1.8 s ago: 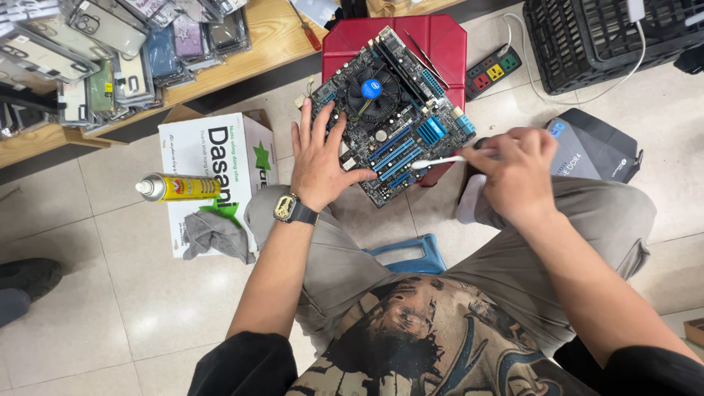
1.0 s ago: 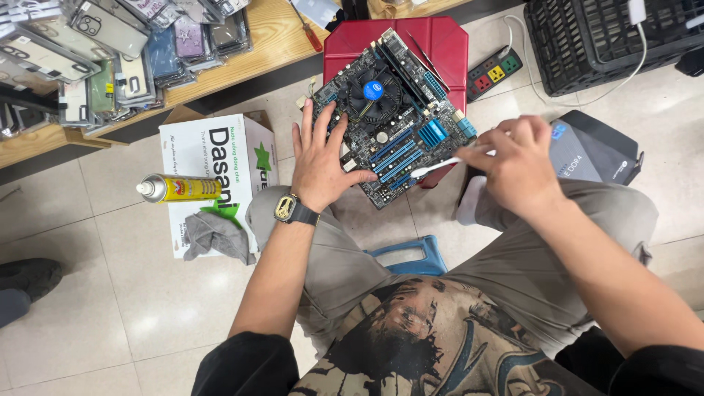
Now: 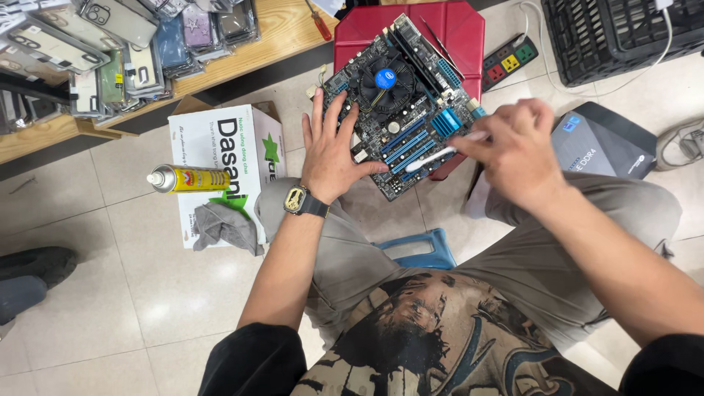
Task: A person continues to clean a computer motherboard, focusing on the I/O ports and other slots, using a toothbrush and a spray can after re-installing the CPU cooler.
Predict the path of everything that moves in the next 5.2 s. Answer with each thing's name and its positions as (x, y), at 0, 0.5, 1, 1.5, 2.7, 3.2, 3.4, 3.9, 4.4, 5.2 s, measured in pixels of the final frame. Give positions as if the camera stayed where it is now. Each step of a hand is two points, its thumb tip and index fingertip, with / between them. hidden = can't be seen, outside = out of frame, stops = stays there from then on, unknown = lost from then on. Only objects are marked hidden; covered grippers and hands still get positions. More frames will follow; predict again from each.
white toothbrush: (443, 153) (463, 168) (458, 170) (461, 152) (464, 164) (458, 171) (457, 171) (459, 161) (469, 159) (470, 160)
yellow spray can: (192, 179) (192, 179) (192, 179) (192, 179) (192, 179) (192, 179) (192, 179) (192, 179) (183, 179) (141, 162)
left hand: (393, 169)/(358, 107) (404, 170)/(358, 122) (408, 181)/(374, 145) (406, 181)/(378, 157) (404, 180)/(376, 158) (404, 179)/(376, 157) (404, 180)/(377, 156) (365, 174)/(346, 139) (184, 170)/(114, 184) (147, 149)/(56, 167)
right hand: (479, 138)/(456, 142) (481, 198)/(475, 176) (455, 203)/(462, 170) (462, 186)/(461, 152) (472, 195)/(465, 168) (468, 201)/(461, 176) (468, 203)/(462, 177) (464, 193)/(467, 161) (473, 187)/(473, 162) (473, 180)/(469, 156)

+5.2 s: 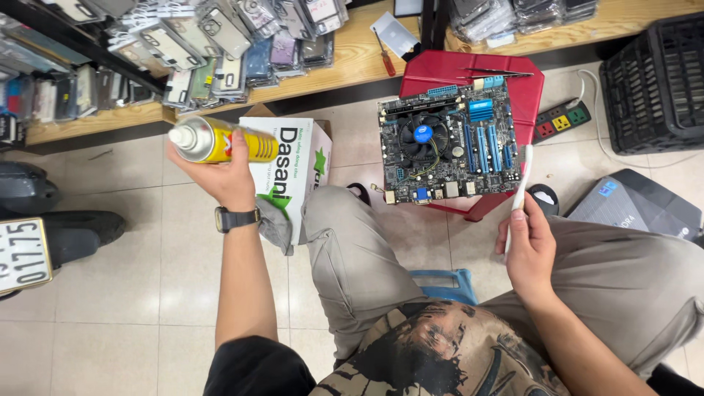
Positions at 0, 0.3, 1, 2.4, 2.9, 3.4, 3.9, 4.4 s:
white toothbrush: (520, 192) (519, 177) (496, 182) (507, 183) (504, 183) (499, 183) (502, 146) (482, 148)
yellow spray can: (228, 144) (337, 144) (431, 178) (436, 184) (436, 186) (435, 183) (289, 121) (269, 158)
left hand: (240, 133)/(173, 132) (364, 134)/(309, 79) (468, 182)/(481, 113) (471, 177)/(481, 107) (470, 179)/(481, 113) (465, 177)/(475, 110) (299, 113)/(257, 89) (269, 154)/(237, 149)
right hand: (521, 212)/(520, 189) (516, 195)/(531, 152) (500, 188)/(493, 152) (515, 186)/(502, 153) (511, 188)/(501, 153) (506, 188)/(496, 153) (506, 163)/(502, 138) (490, 171)/(482, 145)

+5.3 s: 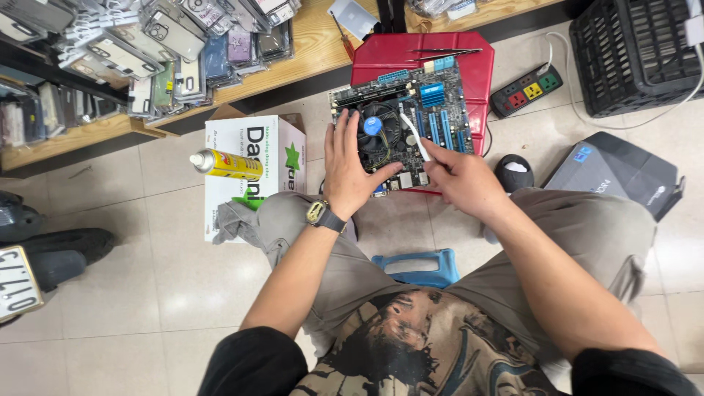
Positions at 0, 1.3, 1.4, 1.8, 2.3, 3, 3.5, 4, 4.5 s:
white toothbrush: (420, 145) (418, 157) (419, 161) (419, 160) (416, 153) (415, 153) (417, 167) (420, 167) (417, 159)
right hand: (430, 168)/(424, 144) (414, 172)/(416, 147) (419, 177)/(421, 153) (420, 176)/(422, 155) (416, 163)/(415, 141) (414, 172)/(417, 142) (412, 184)/(416, 156) (420, 184)/(426, 159) (417, 175)/(422, 149)

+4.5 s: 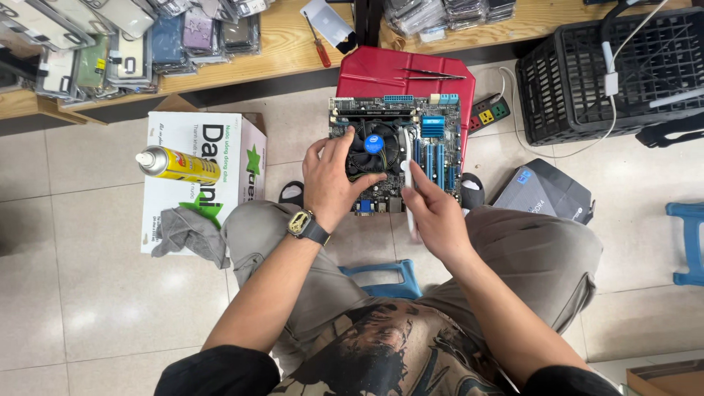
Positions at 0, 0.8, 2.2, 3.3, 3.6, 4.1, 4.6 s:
white toothbrush: (408, 179) (402, 176) (411, 170) (408, 167) (405, 163) (405, 177) (406, 177)
right hand: (409, 196)/(412, 169) (401, 209)/(404, 177) (430, 194)/(421, 172) (417, 197)/(410, 170) (415, 190)/(412, 172) (413, 215)/(408, 184) (416, 210)/(410, 181)

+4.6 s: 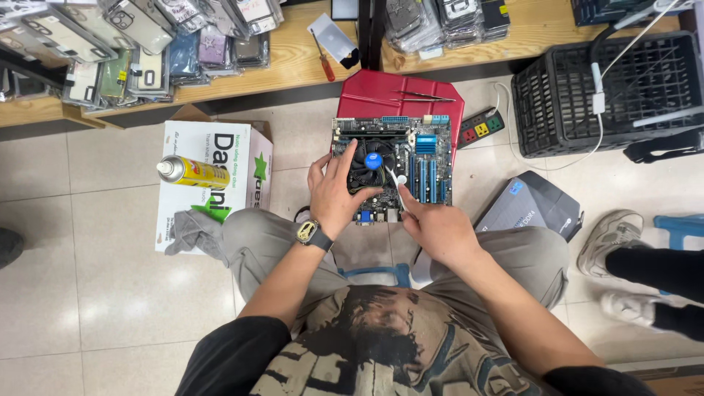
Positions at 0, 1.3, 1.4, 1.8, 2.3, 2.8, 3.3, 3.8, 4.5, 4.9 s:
white toothbrush: (398, 189) (407, 170) (408, 174) (402, 174) (402, 181) (409, 177) (406, 181) (411, 176) (407, 174) (404, 166)
right hand: (406, 219)/(403, 193) (419, 191)/(405, 169) (423, 197)/(410, 175) (414, 201)/(401, 174) (415, 207)/(405, 185) (425, 198)/(413, 180) (420, 204)/(410, 184) (424, 202)/(419, 184) (423, 194)/(412, 175) (410, 182)/(402, 166)

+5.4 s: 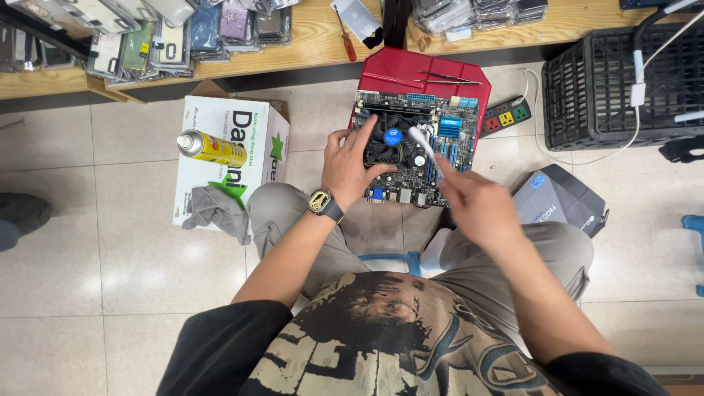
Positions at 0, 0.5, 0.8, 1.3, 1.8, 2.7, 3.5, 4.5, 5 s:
white toothbrush: (433, 156) (427, 182) (421, 148) (408, 166) (419, 148) (408, 172) (394, 167) (397, 168) (410, 185)
left hand: (394, 166)/(374, 117) (392, 174)/(377, 124) (392, 173)/(377, 125) (393, 171)/(378, 124) (392, 171)/(378, 125) (396, 170)/(371, 124) (391, 168)/(371, 122) (392, 168)/(371, 132) (390, 168)/(373, 145)
right hand: (441, 184)/(438, 164) (438, 206)/(431, 190) (434, 175)/(425, 167) (422, 191)/(411, 178) (432, 176)/(422, 158) (421, 200)/(412, 182) (401, 193)/(396, 171) (406, 194)/(402, 182) (420, 205)/(414, 185)

